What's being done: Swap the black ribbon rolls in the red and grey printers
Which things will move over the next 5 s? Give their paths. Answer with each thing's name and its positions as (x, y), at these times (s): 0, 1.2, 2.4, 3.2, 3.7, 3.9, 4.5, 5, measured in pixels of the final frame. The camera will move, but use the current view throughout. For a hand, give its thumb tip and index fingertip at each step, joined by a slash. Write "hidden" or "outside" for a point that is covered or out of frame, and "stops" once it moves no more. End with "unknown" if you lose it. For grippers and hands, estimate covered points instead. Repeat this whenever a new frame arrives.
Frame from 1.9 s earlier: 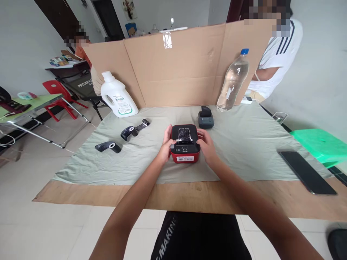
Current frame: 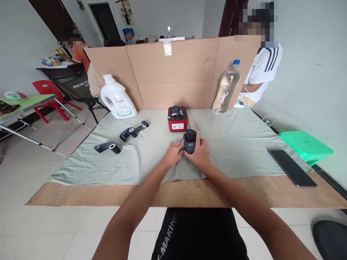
black ribbon roll: hidden hidden (189, 136) (176, 135) (173, 135) (173, 134) (175, 136) (175, 137)
left hand: (181, 150)/(185, 141) (183, 148)/(188, 139) (183, 147)/(190, 145) (174, 137)/(174, 134) (174, 137)/(170, 132) (173, 137)/(169, 133) (179, 143)/(172, 129) (180, 143)/(171, 130)
right hand: (185, 151)/(198, 132) (200, 138)/(200, 129) (197, 139)/(193, 136) (176, 137)/(175, 135) (174, 134)/(173, 132) (174, 134)/(173, 131) (176, 134)/(172, 127) (178, 133)/(176, 132)

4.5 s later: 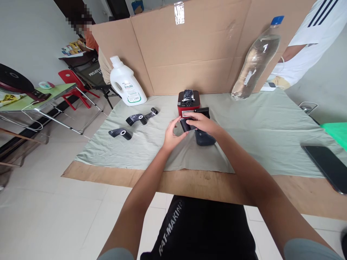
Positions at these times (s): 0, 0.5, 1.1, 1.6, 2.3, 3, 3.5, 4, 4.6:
black ribbon roll: (185, 124) (185, 126) (184, 125) (179, 127) (176, 123) (141, 129) stops
black ribbon roll: (126, 134) (126, 134) (126, 134) (126, 134) (126, 134) (123, 128) (121, 124) (180, 122) (204, 119)
left hand: (189, 132)/(182, 117) (190, 133)/(181, 118) (186, 132)/(180, 118) (181, 128)/(179, 121) (176, 123)/(175, 122) (134, 124)/(130, 121) (126, 122)/(120, 122) (183, 130)/(182, 127) (197, 142)/(203, 139)
right hand: (187, 123)/(182, 115) (188, 122)/(187, 120) (189, 120)/(187, 119) (178, 129)/(175, 127) (182, 128)/(185, 123) (176, 138)/(177, 130) (176, 138)/(177, 131) (183, 119)/(183, 125) (206, 124)/(207, 118)

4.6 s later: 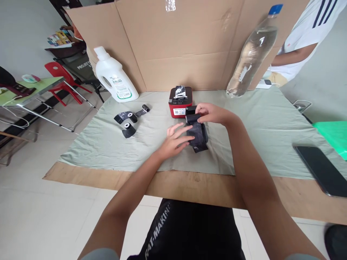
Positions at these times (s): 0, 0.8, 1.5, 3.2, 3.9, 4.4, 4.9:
small grey printer: (197, 132) (197, 133) (197, 132) hidden (195, 130) (213, 106) (215, 108)
left hand: (187, 142)/(193, 139) (192, 149)/(199, 141) (191, 147)/(198, 140) (177, 139)/(182, 141) (178, 141)/(182, 142) (178, 139)/(182, 141) (170, 107)/(170, 101)

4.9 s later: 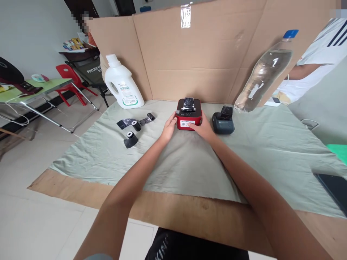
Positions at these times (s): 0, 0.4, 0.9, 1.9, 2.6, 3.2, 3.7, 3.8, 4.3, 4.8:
red and black printer: (189, 114) (194, 119) (195, 139) (195, 138) (195, 140) (196, 140) (196, 139) (195, 140) (195, 139) (199, 148)
black ribbon roll: hidden hidden hidden hidden (195, 134) (195, 134) (200, 134) (200, 134) (200, 133) (204, 137)
left hand: (177, 117)/(177, 111) (184, 130)/(182, 115) (180, 150)/(180, 137) (178, 149)/(184, 145) (173, 144)/(184, 143) (187, 133)/(191, 130) (192, 139)/(193, 139) (192, 139)/(193, 140) (192, 139)/(195, 139) (204, 140)/(212, 134)

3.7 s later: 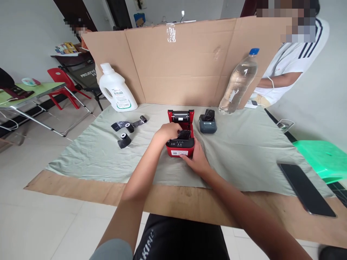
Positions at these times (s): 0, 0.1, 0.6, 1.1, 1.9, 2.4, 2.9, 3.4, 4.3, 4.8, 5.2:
red and black printer: (181, 139) (180, 140) (179, 139) (175, 144) stops
black ribbon roll: (183, 134) (183, 135) (183, 134) (176, 135) (168, 113) (172, 112) (173, 111) (177, 110) (173, 114) (185, 114) (184, 114)
left hand: (178, 140)/(179, 140) (178, 140)/(179, 140) (177, 139)/(180, 139) (179, 138)/(185, 133) (177, 117)/(177, 109) (170, 118)/(173, 110) (173, 117)/(177, 109) (177, 117)/(178, 111) (176, 120)/(177, 111) (189, 124)/(192, 110) (185, 122)/(187, 105)
right hand: (181, 155)/(191, 136) (181, 155)/(191, 137) (181, 155)/(191, 136) (194, 136)/(188, 135) (176, 118)/(176, 117) (178, 119)/(174, 109) (182, 116)/(181, 118) (176, 116)/(176, 112) (182, 115)/(180, 119) (193, 106)/(192, 113) (192, 106)/(192, 113)

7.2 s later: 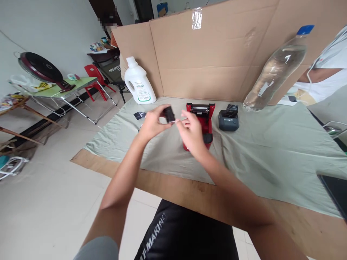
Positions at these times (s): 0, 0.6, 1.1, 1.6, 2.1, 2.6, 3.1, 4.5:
black ribbon roll: (169, 114) (135, 122) (136, 122) (137, 122) stops
black ribbon roll: (148, 119) (148, 119) (148, 119) (163, 104) (206, 101) (196, 121) (192, 129) hidden
left hand: (172, 124)/(171, 107) (138, 120)/(134, 121) (147, 119)/(143, 117) (153, 99)/(148, 110) (197, 102)/(192, 101) (194, 125)/(194, 124) (184, 129)/(192, 129) (186, 130)/(193, 118)
right hand: (175, 121)/(178, 112) (151, 169)/(148, 167) (151, 169)/(148, 167) (160, 146)/(157, 147) (196, 107)/(194, 106) (200, 125)/(196, 124) (199, 128)/(198, 133) (199, 111)/(207, 127)

